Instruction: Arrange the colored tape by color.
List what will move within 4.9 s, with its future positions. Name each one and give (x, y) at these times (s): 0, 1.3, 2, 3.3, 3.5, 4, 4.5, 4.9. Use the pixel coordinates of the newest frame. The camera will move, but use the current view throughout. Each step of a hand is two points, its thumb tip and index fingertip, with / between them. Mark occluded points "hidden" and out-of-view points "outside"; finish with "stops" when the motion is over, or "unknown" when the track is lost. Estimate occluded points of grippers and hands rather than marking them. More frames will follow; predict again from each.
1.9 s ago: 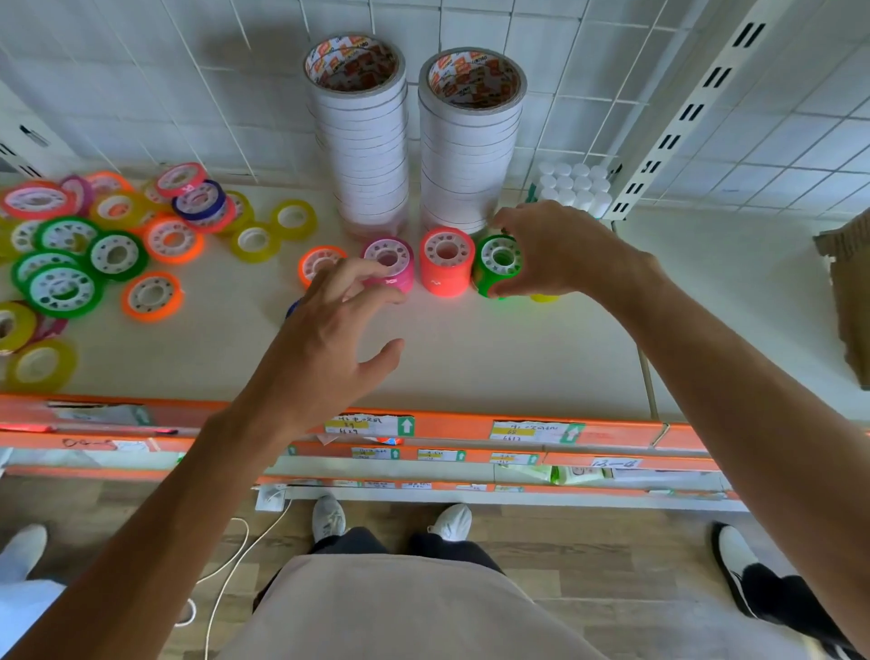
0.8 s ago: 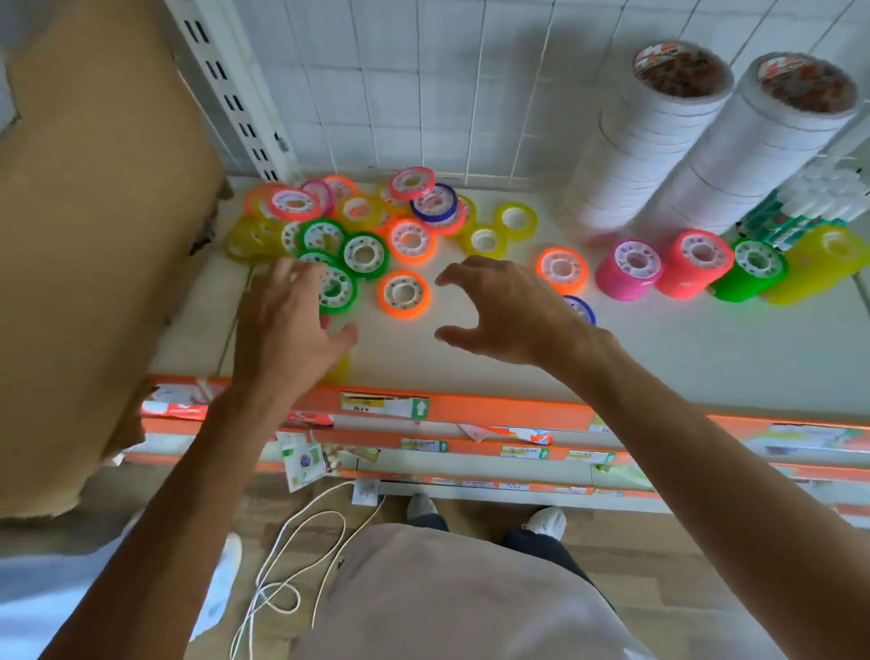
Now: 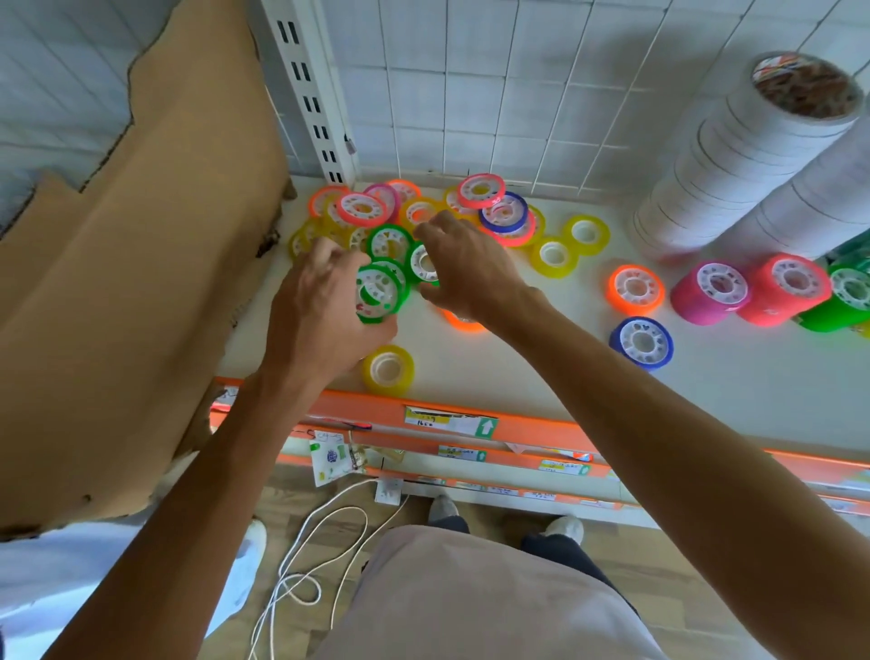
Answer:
green tape roll: (372, 291) (786, 327) (815, 334) (819, 340) (821, 338) outside outside outside
green tape roll: (428, 264) outside outside outside (868, 287) outside hidden hidden
left hand: (391, 322)/(365, 269) (803, 363)/(795, 291) (848, 368)/(814, 298) (834, 374)/(826, 304) (837, 374)/(828, 304) outside outside outside
right hand: (419, 285)/(419, 232) outside/(865, 243) (865, 326)/(863, 258) (863, 331)/(846, 263) (864, 329)/(846, 263) outside outside outside

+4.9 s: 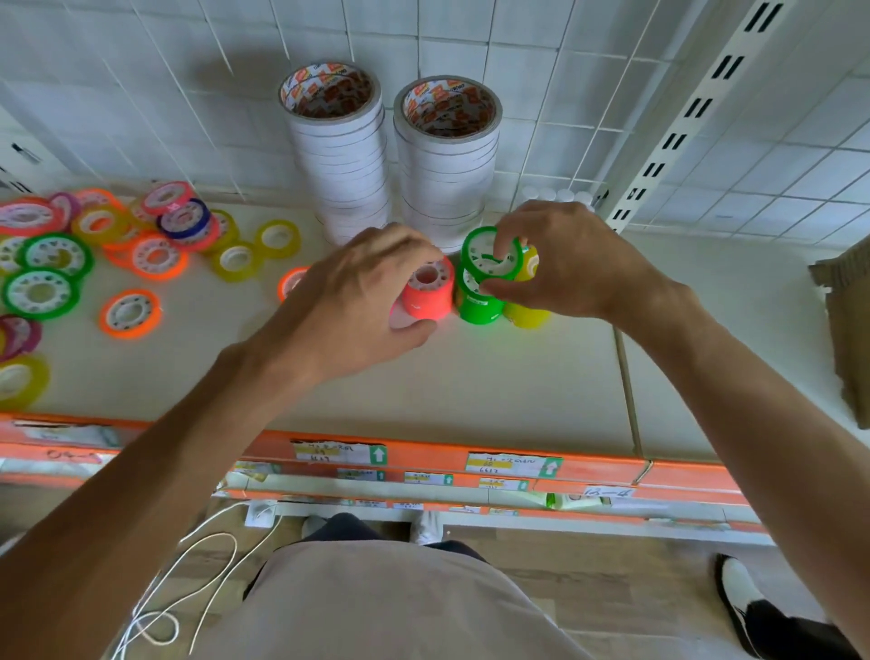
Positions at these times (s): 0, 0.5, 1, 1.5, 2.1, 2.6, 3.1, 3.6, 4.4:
green tape roll: (492, 254) (485, 263) (485, 273) stops
yellow tape roll: outside outside outside outside outside outside outside outside (68, 371)
yellow tape roll: (16, 381) (16, 381) (16, 381) (16, 381) (16, 381) (16, 381) (16, 381) (5, 381) (142, 361)
left hand: (429, 326)/(436, 263) (427, 334)/(425, 283) (422, 341)/(418, 292) (419, 354)/(419, 303) (371, 385)/(376, 330) (145, 413)/(140, 359) outside outside (71, 399)/(55, 343)
right hand: (485, 287)/(499, 259) (481, 293)/(491, 264) (482, 307)/(482, 255) (472, 308)/(478, 256) (434, 357)/(444, 282) (218, 403)/(233, 360) (68, 416)/(84, 379) (3, 388)/(17, 386) (119, 384)/(142, 361)

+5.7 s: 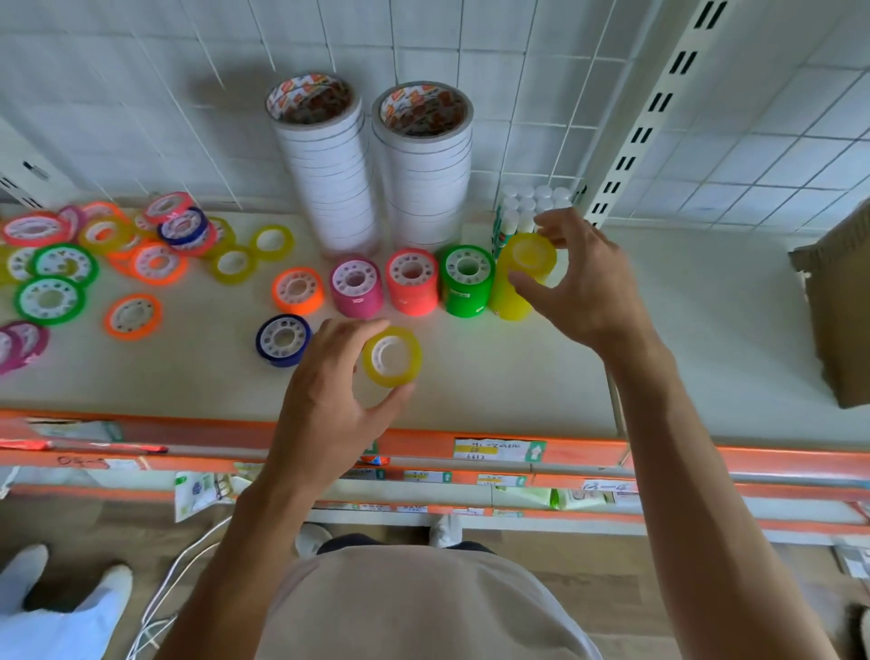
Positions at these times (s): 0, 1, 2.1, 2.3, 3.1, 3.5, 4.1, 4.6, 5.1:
yellow tape roll: (391, 357) (393, 364) (418, 366) (428, 361) (526, 247) (534, 247) (536, 246) (534, 246) (529, 248)
left hand: (410, 380)/(388, 325) (414, 390)/(389, 335) (435, 393)/(419, 336) (445, 389)/(430, 335) (540, 276)/(524, 227) (550, 277)/(527, 236) (559, 277)/(532, 235) (547, 291)/(529, 222) (523, 294)/(514, 246)
right hand: (511, 276)/(538, 229) (504, 282)/(537, 218) (537, 295)/(502, 239) (535, 300)/(498, 238) (569, 327)/(578, 273) (560, 361)/(568, 309) (553, 361)/(561, 314) (547, 336)/(583, 274) (524, 273)/(543, 256)

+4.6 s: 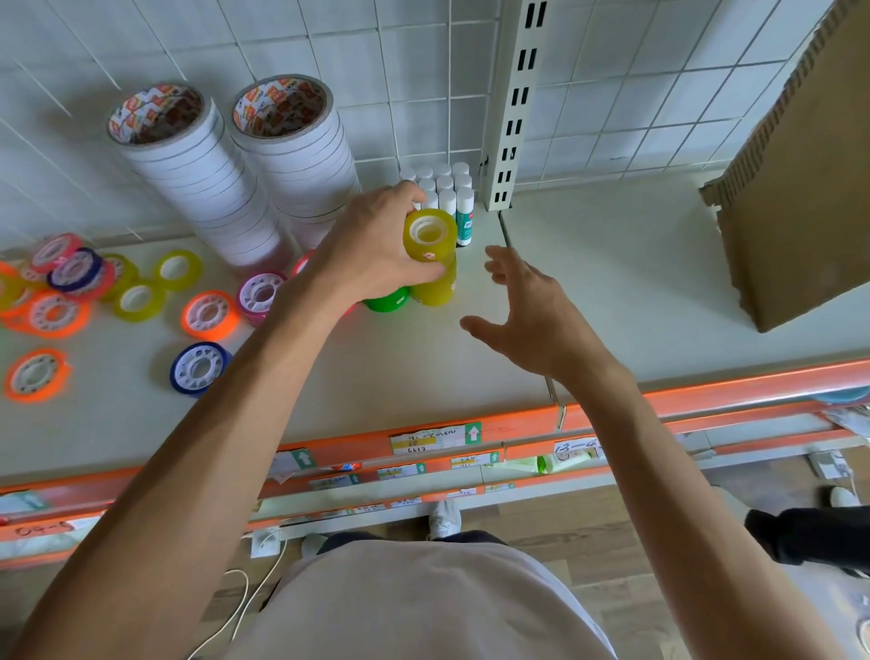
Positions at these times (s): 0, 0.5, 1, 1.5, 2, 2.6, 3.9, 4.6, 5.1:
left hand: (450, 276)/(424, 208) (432, 281)/(417, 234) (435, 286)/(420, 218) (437, 287)/(421, 221) (412, 276)/(414, 220) (412, 272)/(411, 225) outside outside outside
right hand: (462, 320)/(488, 250) (426, 261)/(447, 239) (431, 286)/(449, 257) (431, 288)/(453, 254) (439, 265)/(451, 229) (430, 270)/(450, 232) (22, 409)/(40, 354) outside outside

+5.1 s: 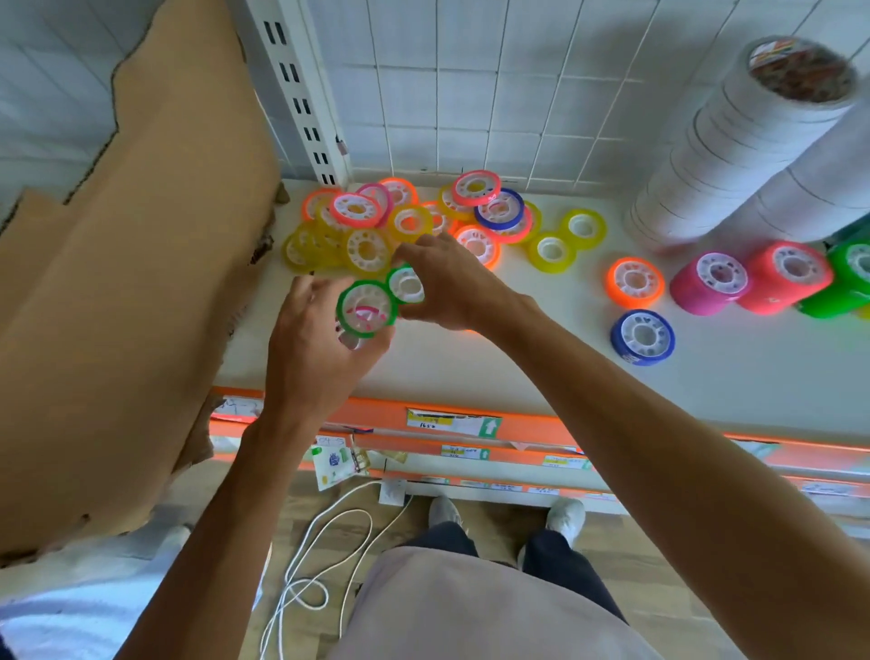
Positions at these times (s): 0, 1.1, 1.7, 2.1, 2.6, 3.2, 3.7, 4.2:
green tape roll: (366, 309) (815, 330) outside outside outside outside outside outside
green tape roll: (408, 284) outside outside outside outside outside hidden hidden
left hand: (392, 326)/(358, 286) (824, 365)/(784, 299) outside/(865, 290) outside/(868, 296) outside outside outside outside
right hand: (391, 309)/(393, 261) outside outside outside outside outside outside outside

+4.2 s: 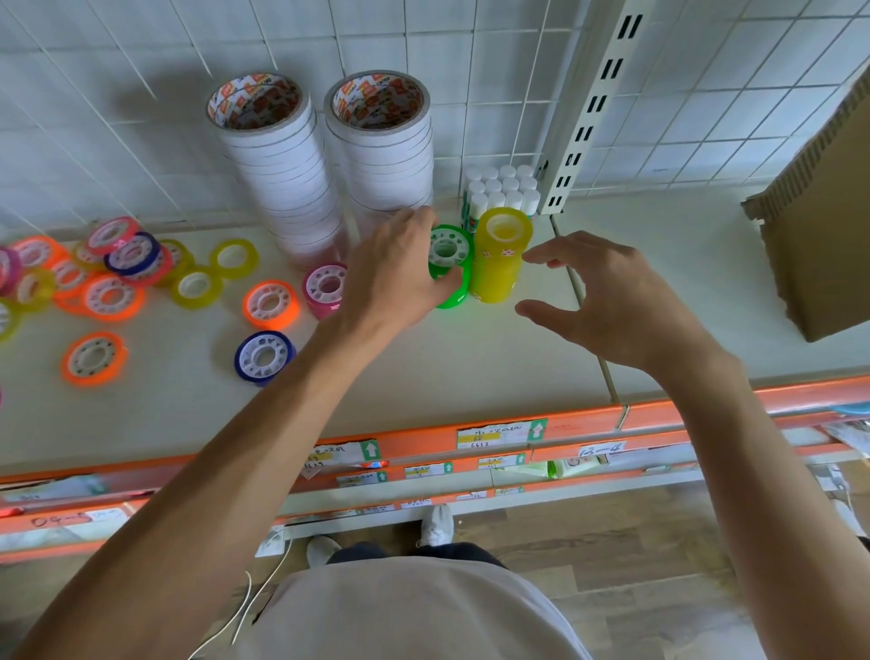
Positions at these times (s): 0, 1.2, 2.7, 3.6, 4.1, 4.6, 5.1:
magenta tape roll: hidden hidden outside (149, 366) (182, 362) (204, 355) (213, 360)
magenta tape roll: outside outside outside (285, 310) (312, 281) stops
left hand: (459, 263)/(432, 231) (382, 375)/(385, 325) outside (180, 399)/(174, 336) (225, 392)/(198, 300) (243, 385)/(215, 292) (250, 392)/(225, 303)
right hand: (520, 308)/(528, 257) (430, 380)/(422, 334) outside (272, 336)/(300, 281) (302, 307)/(309, 253) (335, 318)/(293, 256) (334, 326)/(298, 264)

